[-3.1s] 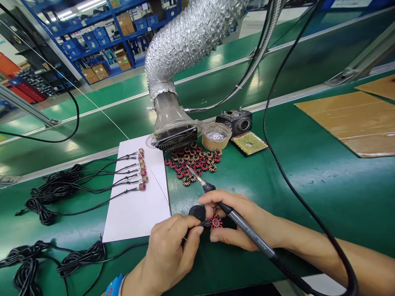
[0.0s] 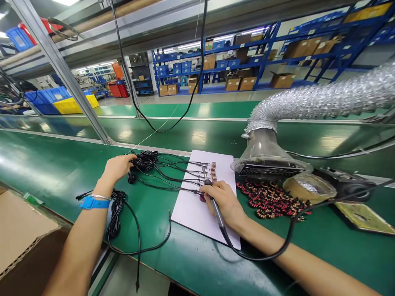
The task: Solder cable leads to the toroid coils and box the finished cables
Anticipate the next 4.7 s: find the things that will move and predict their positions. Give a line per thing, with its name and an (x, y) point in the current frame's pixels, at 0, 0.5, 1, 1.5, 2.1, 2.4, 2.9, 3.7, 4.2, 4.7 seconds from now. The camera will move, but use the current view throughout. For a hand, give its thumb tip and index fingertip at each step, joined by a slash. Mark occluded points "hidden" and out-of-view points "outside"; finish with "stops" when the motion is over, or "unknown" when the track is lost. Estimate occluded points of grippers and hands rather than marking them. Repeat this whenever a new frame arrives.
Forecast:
soldering iron: (215, 208) (219, 211) (218, 211) (222, 212) (227, 210) (235, 217) (273, 244) (321, 220) (316, 269) (321, 275)
black cable with red toroid coil attached: (133, 173) (140, 175) (141, 176) (141, 177) (140, 176) (138, 177) (140, 173) stops
copper-wound toroid coil: hidden hidden hidden hidden hidden hidden hidden (308, 209) (279, 251) (278, 253)
thin solder wire: (154, 132) (171, 134) (189, 137) (208, 140) (200, 142) (197, 140) (199, 138) (219, 138) (229, 179) (225, 183)
left hand: (132, 164)/(136, 158) (182, 190)/(185, 185) (196, 198)/(200, 197) (195, 197)/(197, 191) (190, 192)/(190, 189) (189, 186)/(190, 186) (192, 186)/(192, 183) (292, 233)/(290, 250) (273, 263)/(273, 240) (271, 261)/(268, 245)
right hand: (208, 196)/(200, 194) (210, 198)/(202, 193) (208, 205)/(204, 195) (215, 206)/(208, 194) (219, 202)/(214, 192) (225, 207)/(221, 198) (258, 222)/(249, 217) (307, 217)/(311, 214) (296, 260)/(296, 254) (300, 259)/(299, 263)

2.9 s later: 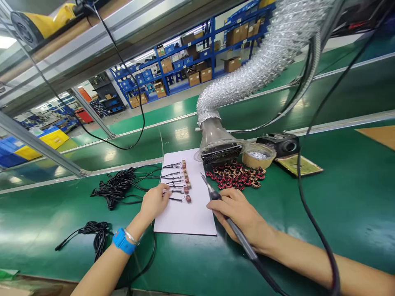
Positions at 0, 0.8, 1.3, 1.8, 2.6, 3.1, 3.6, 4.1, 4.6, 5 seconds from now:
soldering iron: (231, 224) (268, 185) (269, 230) (272, 234) (271, 226) (268, 220) (270, 230) (278, 230) (276, 232) (278, 236)
copper-wound toroid coil: hidden (260, 178) (246, 225) (246, 228) (247, 227) (243, 225) (245, 223) (245, 222) (244, 224) (243, 221)
thin solder wire: (162, 146) (169, 145) (194, 176) (194, 180) (194, 181) (195, 182) (196, 177) (197, 179) (198, 182) (199, 183)
left hand: (168, 193)/(168, 190) (239, 209)/(247, 223) (243, 239)/(240, 217) (243, 237)/(240, 223) (243, 236)/(238, 220) (243, 236)/(238, 219) (238, 220)/(238, 222) (238, 215)/(237, 225) (244, 228)/(243, 237) (240, 224)/(240, 234)
right hand: (218, 208)/(210, 207) (259, 186)/(261, 182) (257, 228)/(253, 224) (258, 227)/(256, 231) (255, 225)/(249, 219) (252, 218)/(249, 213) (257, 217)/(248, 217) (263, 223)/(256, 220) (259, 222)/(253, 221) (263, 226)/(254, 226)

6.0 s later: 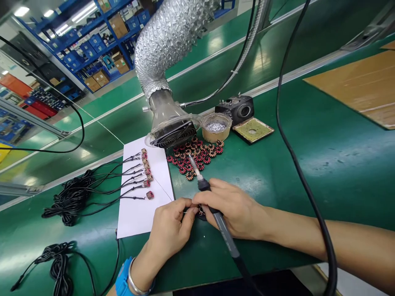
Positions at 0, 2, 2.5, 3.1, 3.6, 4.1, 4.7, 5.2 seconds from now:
soldering iron: (218, 217) hidden hidden (223, 225) (224, 212) (221, 205) (220, 213) (222, 212)
bundled black cable: (60, 275) (60, 275) outside (86, 280) (89, 278) (99, 265) stops
copper-wound toroid coil: (201, 210) (199, 225) (199, 225) (196, 221) (196, 209) (198, 207) (193, 202) (196, 211)
thin solder wire: (151, 176) (97, 179) outside (112, 155) (111, 147) (134, 165) (137, 175) (138, 169)
left hand: (193, 209)/(197, 209) (139, 255)/(134, 244) outside (163, 246)/(167, 254) (190, 208)/(194, 226) (191, 207)/(194, 212) (192, 207)/(193, 222) (192, 206)/(192, 216)

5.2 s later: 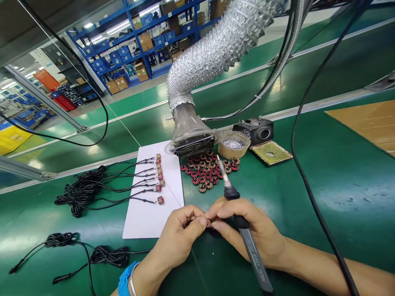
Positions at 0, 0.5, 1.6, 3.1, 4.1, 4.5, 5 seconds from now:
soldering iron: (243, 228) (238, 236) (238, 235) (299, 232) (295, 234) (300, 257) (305, 257)
bundled black cable: (109, 256) (110, 257) (110, 255) (113, 256) (118, 252) stops
thin solder wire: (157, 171) (164, 167) (154, 182) (160, 187) (162, 188) stops
left hand: (209, 216)/(206, 227) (216, 236)/(208, 244) (211, 229)/(213, 236) (204, 218)/(204, 226) stops
right hand: (219, 222)/(219, 216) (218, 230)/(215, 230) (218, 226)/(212, 226) (260, 222)/(248, 216) (253, 224)/(245, 222) (257, 245)/(244, 235) (261, 243)/(248, 233)

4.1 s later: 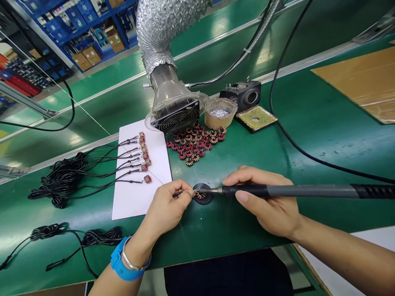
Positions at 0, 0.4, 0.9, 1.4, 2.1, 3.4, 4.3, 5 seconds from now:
soldering iron: (275, 191) (279, 211) (283, 209) (263, 202) (229, 207) (302, 220) (292, 228) (294, 234)
left hand: (191, 190)/(192, 199) (191, 191)/(192, 199) (192, 192)/(193, 199) (192, 189)/(192, 199) (194, 191)/(193, 204) (194, 197)/(196, 207) (195, 199)/(196, 208) (196, 200)/(197, 210)
right hand: (236, 188)/(228, 188) (239, 206)/(227, 199) (243, 204)/(230, 197) (226, 185)/(217, 176) (208, 194)/(194, 193) (254, 211)/(239, 196) (251, 221)/(236, 212) (255, 226)/(240, 215)

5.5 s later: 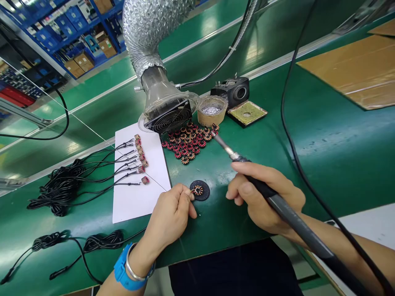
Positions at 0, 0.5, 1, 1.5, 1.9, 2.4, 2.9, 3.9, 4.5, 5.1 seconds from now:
soldering iron: (275, 200) (229, 190) (223, 200) (223, 200) (224, 201) (240, 201) (290, 195) (287, 205) (294, 204) (294, 202)
bundled black cable: (104, 242) (105, 240) (105, 237) (104, 239) (104, 239) (103, 241) (107, 240) (111, 237) (111, 237) (107, 239)
left hand: (190, 189)/(194, 202) (189, 187)/(192, 200) (195, 193)/(199, 207) (191, 190)/(193, 203) (193, 192)/(195, 203) (202, 186)/(195, 196) (202, 185)/(198, 194) (203, 186)/(198, 195) (203, 187)/(199, 196) (203, 192)/(200, 200)
right hand: (239, 185)/(233, 167) (205, 183)/(196, 179) (203, 191)/(191, 192) (203, 192)/(194, 188) (204, 194)/(195, 190) (217, 188)/(203, 186) (250, 192)/(240, 184) (250, 202)/(238, 194) (256, 201)/(242, 192) (256, 200)/(242, 190)

